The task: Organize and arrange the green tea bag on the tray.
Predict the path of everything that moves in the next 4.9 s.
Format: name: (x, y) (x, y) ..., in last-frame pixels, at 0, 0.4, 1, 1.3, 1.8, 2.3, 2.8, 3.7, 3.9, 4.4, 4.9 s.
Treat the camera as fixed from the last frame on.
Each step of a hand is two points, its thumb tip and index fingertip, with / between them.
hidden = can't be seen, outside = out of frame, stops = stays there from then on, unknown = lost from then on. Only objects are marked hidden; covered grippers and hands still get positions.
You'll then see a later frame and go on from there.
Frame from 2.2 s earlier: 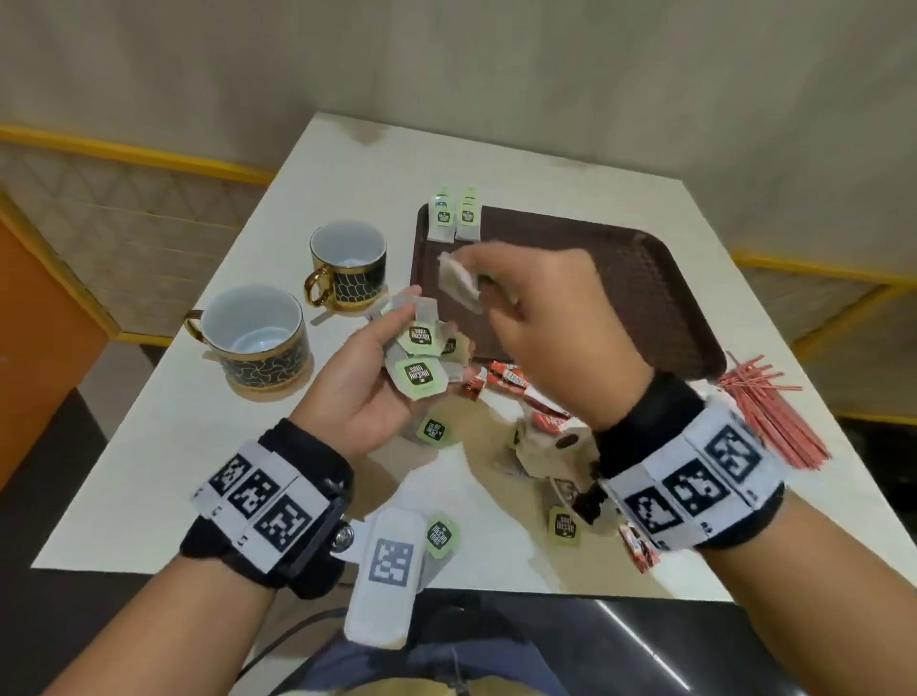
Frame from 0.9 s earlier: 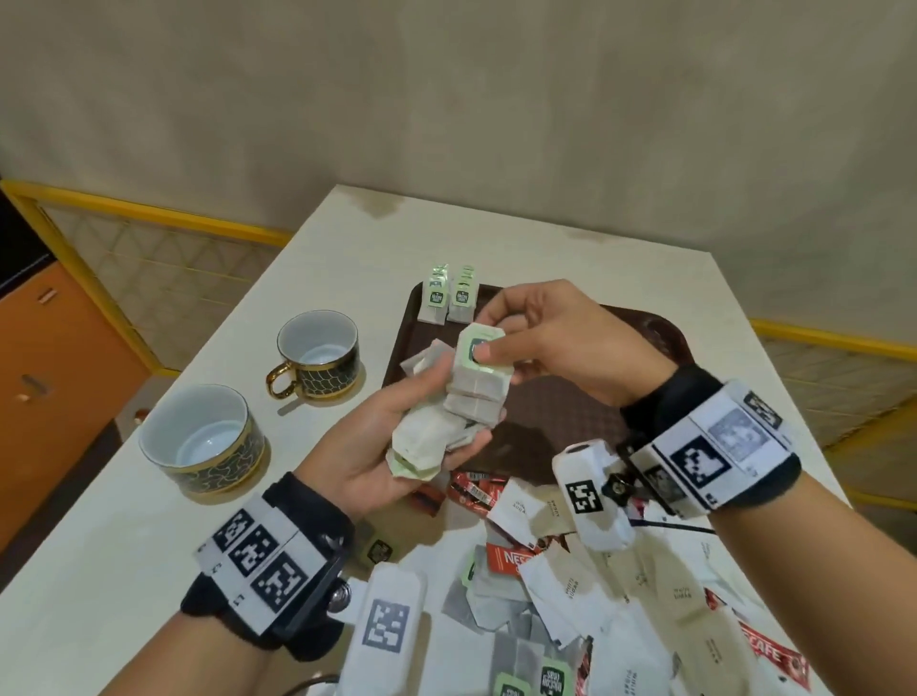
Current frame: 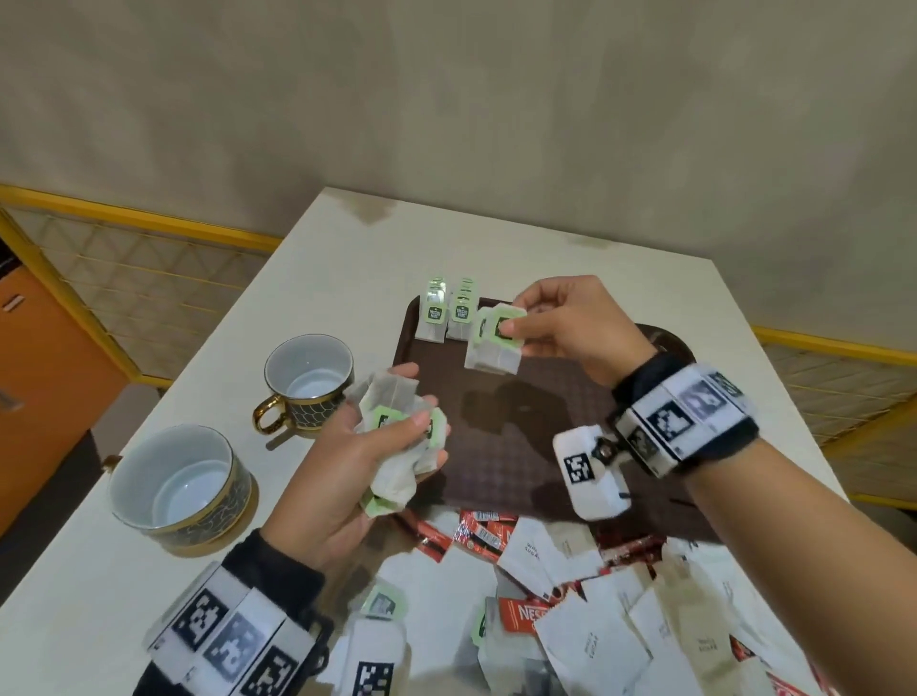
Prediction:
bunch of green tea bags: (398, 445) (388, 445) (394, 452) (400, 450) (401, 455) (396, 454) (389, 450) (395, 459) stops
green tea bag: (494, 339) (437, 318) (459, 330) (460, 323) (456, 325) (454, 336) hidden hidden (457, 323) stops
left hand: (427, 422)/(424, 367) (428, 439)/(416, 388) (431, 446)/(422, 398) (441, 447)/(428, 399) (432, 449)/(428, 402) (426, 445)/(422, 401) (433, 440)/(417, 399) (435, 454)/(424, 413) (421, 450)/(422, 407) (423, 454)/(420, 413) (437, 452)/(425, 409)
right hand: (500, 331)/(513, 319) (449, 324)/(452, 310) (465, 334)/(473, 319) (465, 327)/(470, 309) (450, 343)/(460, 324) (429, 326)/(446, 307) (429, 343)/(431, 306) (427, 319)/(423, 315) (471, 296)/(460, 294) (466, 344)/(461, 342) (457, 345)/(456, 338)

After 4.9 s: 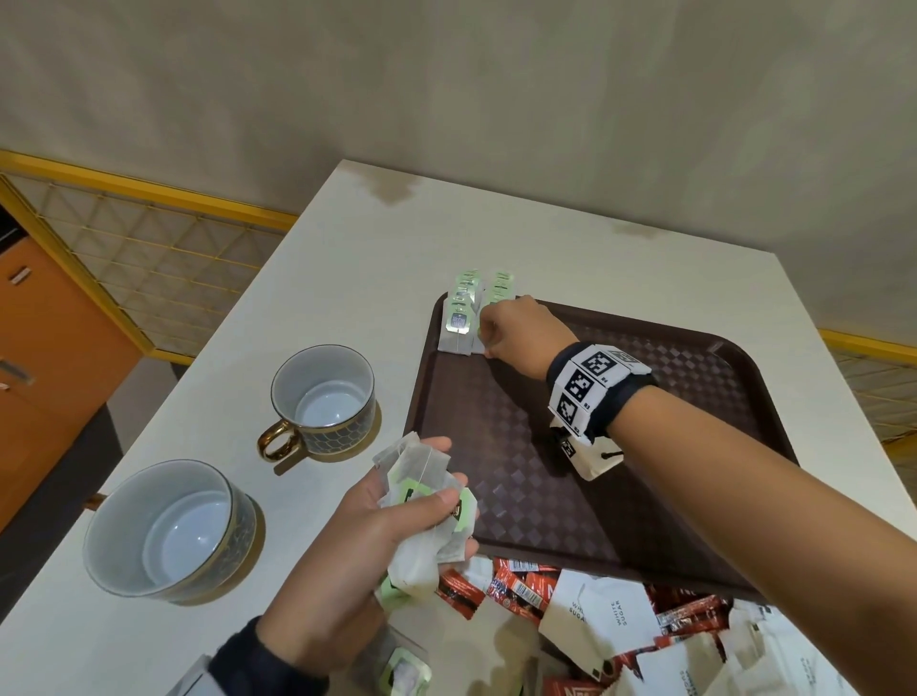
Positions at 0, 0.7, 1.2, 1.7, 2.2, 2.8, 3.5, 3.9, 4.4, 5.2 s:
bunch of green tea bags: (424, 509) (466, 432) (499, 438) (526, 485) (551, 495) (508, 451) (413, 429) (414, 480) (426, 477) (425, 480)
green tea bag: hidden hidden (635, 446) (642, 515) (709, 498) (740, 369) (587, 376) (463, 342) (471, 325) (488, 341)
green tea bag: hidden hidden hidden hidden hidden hidden (527, 368) (444, 352) (455, 335) (455, 335)
left hand: (475, 510)/(458, 446) (491, 385)/(521, 371) (529, 423)/(548, 401) (576, 509)/(602, 426) (587, 481)/(630, 471) (559, 454)/(559, 401) (440, 401)/(432, 369) (440, 452)/(443, 433) (455, 451)/(453, 430) (452, 455)/(448, 432)
right hand: (488, 352)/(488, 343) (498, 499)/(481, 462) (632, 402)/(624, 392) (614, 454)/(614, 432) (659, 397)/(671, 380) (691, 342)/(696, 326) (571, 354)/(561, 357) (466, 348)/(483, 348) (472, 327)/(489, 330) (479, 351)/(504, 312)

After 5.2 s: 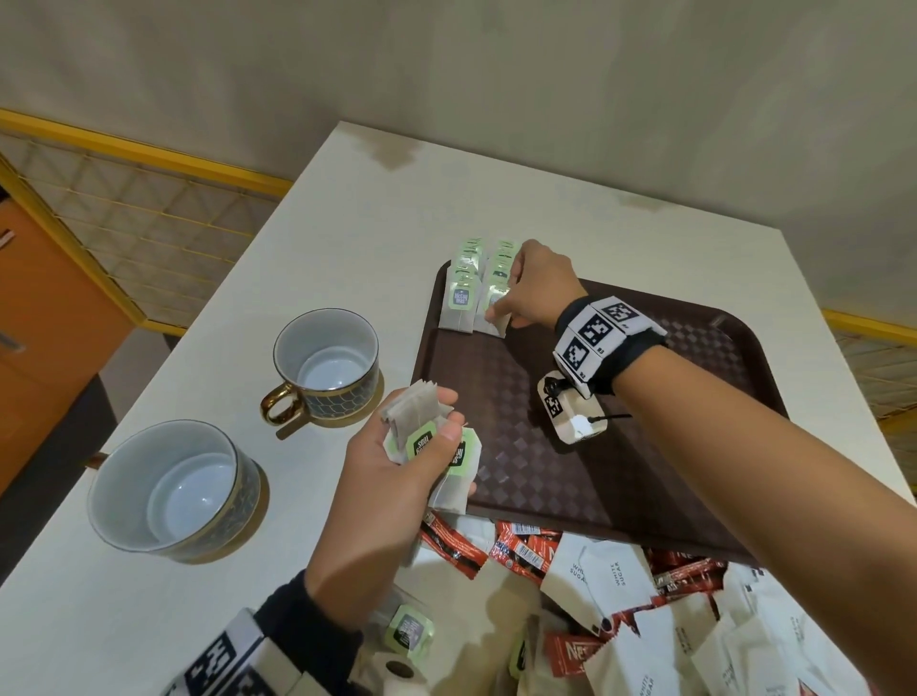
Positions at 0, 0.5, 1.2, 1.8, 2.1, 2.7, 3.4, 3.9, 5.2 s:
bunch of green tea bags: (433, 443) (426, 443) (425, 443) (436, 444) (439, 443) (432, 422) (472, 388) (466, 399) (423, 447)
green tea bag: hidden hidden hidden hidden hidden hidden (569, 443) (545, 439) (490, 290)
green tea bag: hidden hidden hidden hidden hidden hidden (488, 359) hidden (457, 305)
left hand: (459, 419)/(456, 397) (453, 421)/(448, 396) (452, 420)/(442, 394) (463, 420)/(455, 392) (465, 419)/(457, 392) (449, 395)/(458, 370) (491, 377)/(500, 348) (516, 401)/(503, 339) (444, 430)/(451, 403)
right hand: (484, 320)/(510, 281) (475, 324)/(486, 292) (459, 304)/(449, 293) (498, 322)/(491, 309) (517, 275)/(529, 268) (527, 250)/(533, 258) (570, 411)/(562, 386) (544, 394)/(537, 392) (489, 275)/(492, 272)

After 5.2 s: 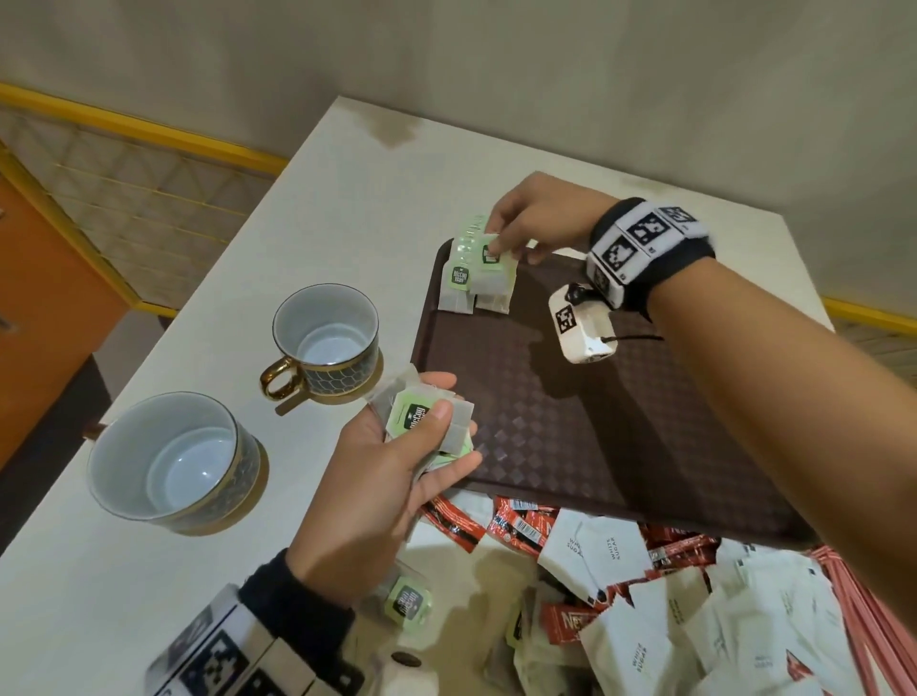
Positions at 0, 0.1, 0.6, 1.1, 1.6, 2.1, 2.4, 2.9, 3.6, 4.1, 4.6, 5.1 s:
bunch of green tea bags: (424, 420) (427, 419) (440, 423) (438, 421) (440, 418) (431, 417) (431, 417) (433, 395) (460, 387) (488, 393) (418, 399) (393, 398)
green tea bag: (491, 265) (501, 283) (496, 294) (494, 291) hidden hidden hidden (501, 302) (501, 302) (501, 302) hidden hidden
green tea bag: hidden hidden hidden hidden hidden hidden hidden hidden (576, 335) (555, 376) (494, 283) (473, 279)
green tea bag: hidden hidden hidden hidden hidden hidden hidden hidden (492, 375) (520, 379) (476, 305) (453, 299)
left hand: (444, 403)/(452, 377) (450, 405)/(458, 378) (464, 411)/(472, 387) (462, 410)/(468, 385) (464, 408)/(469, 384) (454, 408)/(461, 384) (452, 407)/(461, 383) (428, 358)/(458, 345) (481, 384)/(500, 354) (522, 381)/(529, 341) (425, 377)/(439, 361) (398, 381)/(421, 370)
right hand: (491, 253)/(493, 250) (507, 276)/(510, 270) (491, 301)/(499, 272) (490, 309)/(489, 285) (450, 286)/(447, 277) (448, 300)/(451, 282) (452, 287)/(453, 286) (457, 272)/(464, 270) (578, 348)/(571, 313) (563, 369)/(552, 366) (500, 285)/(509, 282) (470, 277)/(478, 277)

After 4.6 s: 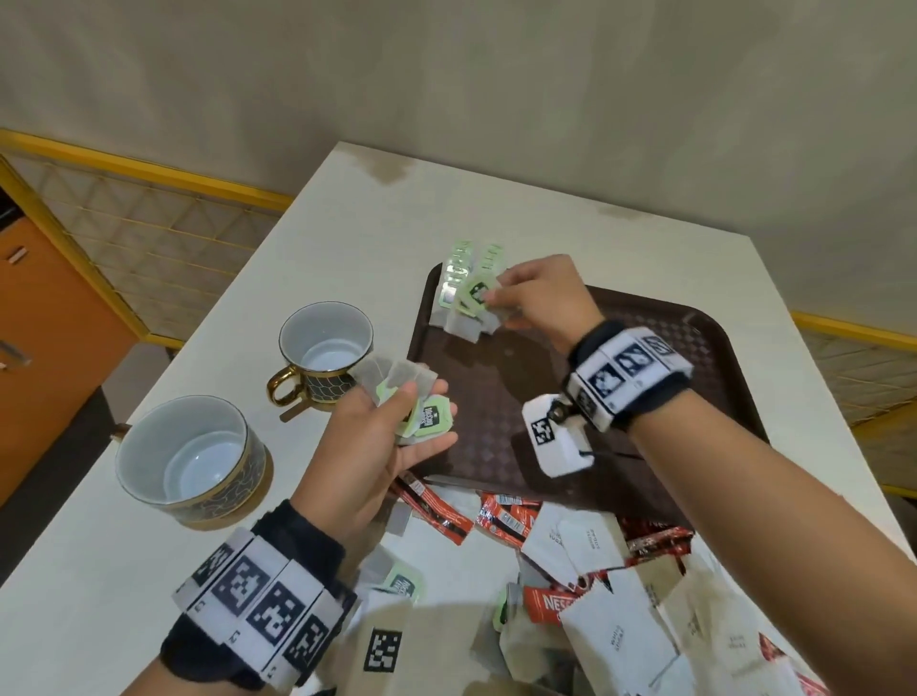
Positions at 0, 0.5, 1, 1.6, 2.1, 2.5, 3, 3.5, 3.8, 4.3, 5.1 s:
bunch of green tea bags: (408, 400) (386, 400) (400, 404) (400, 405) (399, 409) (398, 408) (401, 407) (398, 408) (393, 410) (393, 407) (446, 398)
green tea bag: (477, 299) (461, 297) (481, 317) stops
green tea bag: (461, 319) (443, 316) (443, 316) (443, 316) (443, 316) (435, 316) (447, 313) stops
left hand: (414, 379)/(428, 367) (390, 384)/(411, 374) (410, 388)/(425, 377) (409, 390)/(425, 379) (408, 391)/(424, 379) (408, 393)/(422, 378) (410, 388)/(428, 378) (404, 384)/(428, 378) (396, 384)/(420, 378) (397, 382)/(419, 376) (447, 371)/(477, 363)
right hand: (483, 301)/(491, 298) (457, 295)/(465, 296) (489, 331)/(502, 317) (466, 336)/(495, 297) (460, 325)/(486, 286) (434, 337)/(432, 307) (497, 288)/(501, 277) (483, 299)/(486, 282) (442, 337)/(450, 294) (441, 334)/(457, 277) (543, 361)/(551, 347)

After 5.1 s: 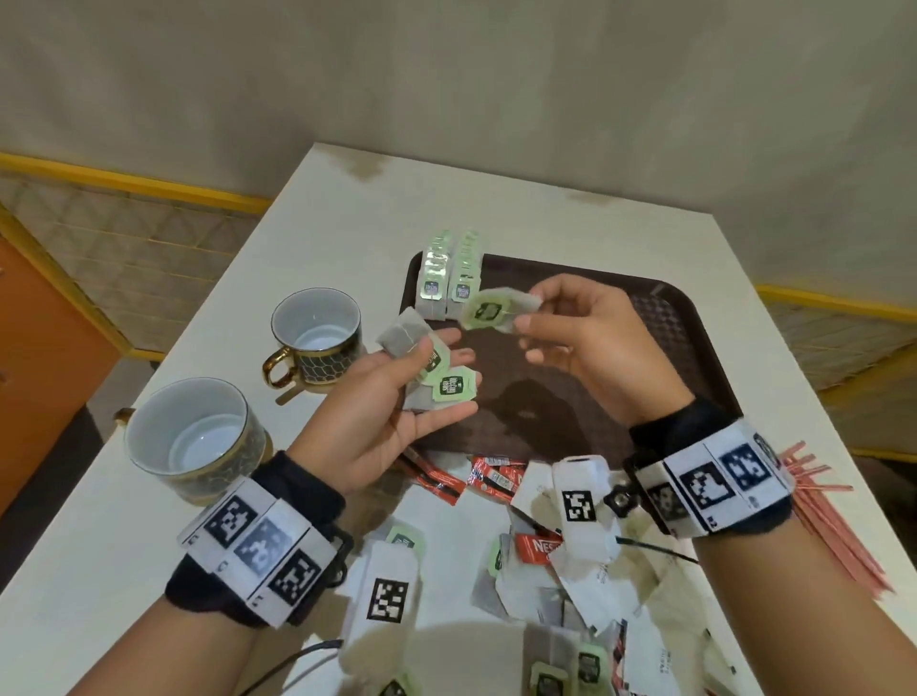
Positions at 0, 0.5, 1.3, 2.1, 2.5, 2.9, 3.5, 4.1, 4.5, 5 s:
bunch of green tea bags: (431, 364) (458, 357) (477, 427) (380, 441) (397, 444) (430, 441) (350, 443) (358, 426) (362, 427) (368, 426)
green tea bag: (497, 309) (491, 364) hidden (467, 515) (486, 440) (454, 393) (445, 301) (460, 306) stops
green tea bag: (421, 352) (454, 364) (508, 385) (405, 388) (407, 386) (427, 378) (425, 300) stops
left hand: (431, 339)/(458, 332) (490, 371)/(505, 353) (484, 371)/(511, 386) (387, 398)/(412, 383) (410, 403)/(426, 379) (451, 413)/(449, 381) (362, 443)/(368, 399) (364, 427)/(370, 384) (371, 429)/(374, 386) (377, 429)/(380, 385)
right hand: (518, 323)/(524, 310) (486, 404)/(507, 402) (509, 379)/(498, 374) (458, 502)/(457, 489) (493, 436)/(481, 436) (467, 375)/(470, 368) (450, 301)/(449, 287) (458, 298)/(462, 288) (459, 303)/(463, 287) (457, 319)/(456, 297)

